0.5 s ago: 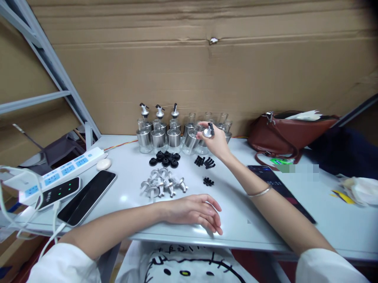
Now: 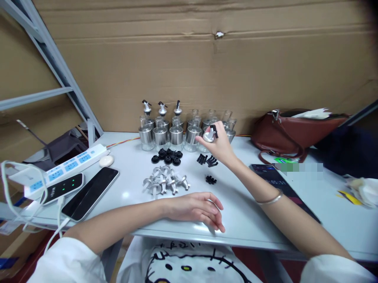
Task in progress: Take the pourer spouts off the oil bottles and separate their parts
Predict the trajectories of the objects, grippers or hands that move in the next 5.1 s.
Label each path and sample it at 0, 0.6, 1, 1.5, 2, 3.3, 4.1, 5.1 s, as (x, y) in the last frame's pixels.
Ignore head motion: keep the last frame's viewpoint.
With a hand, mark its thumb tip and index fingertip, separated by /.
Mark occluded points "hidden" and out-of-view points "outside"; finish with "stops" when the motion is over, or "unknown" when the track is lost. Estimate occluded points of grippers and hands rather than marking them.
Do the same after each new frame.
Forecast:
silver pourer spout with black stopper: (209, 136) (202, 182) (200, 184) (204, 186) (203, 195) (200, 193) (199, 195) (204, 203)
small black spout flip lever: (214, 130) (199, 173) (200, 176) (205, 179) (202, 183) (198, 183) hidden hidden
left hand: (219, 213)/(221, 209) (214, 202)/(213, 209) (203, 202)/(205, 205) (203, 205)/(199, 205) (201, 215)/(200, 215) (221, 206)/(199, 220) (220, 209)/(198, 217) (217, 227)/(210, 224)
right hand: (195, 138)/(203, 135) (193, 191)/(192, 177) (192, 196)/(186, 179) (199, 189)/(190, 182) (202, 196)/(198, 183) (197, 194)/(195, 181) (195, 187)/(196, 184) (198, 211)/(207, 194)

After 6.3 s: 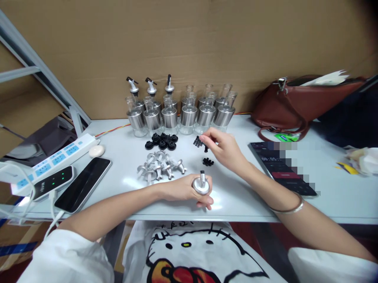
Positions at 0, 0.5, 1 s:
right hand: (201, 137)/(205, 145) (216, 141)/(211, 144) (214, 141)/(212, 147)

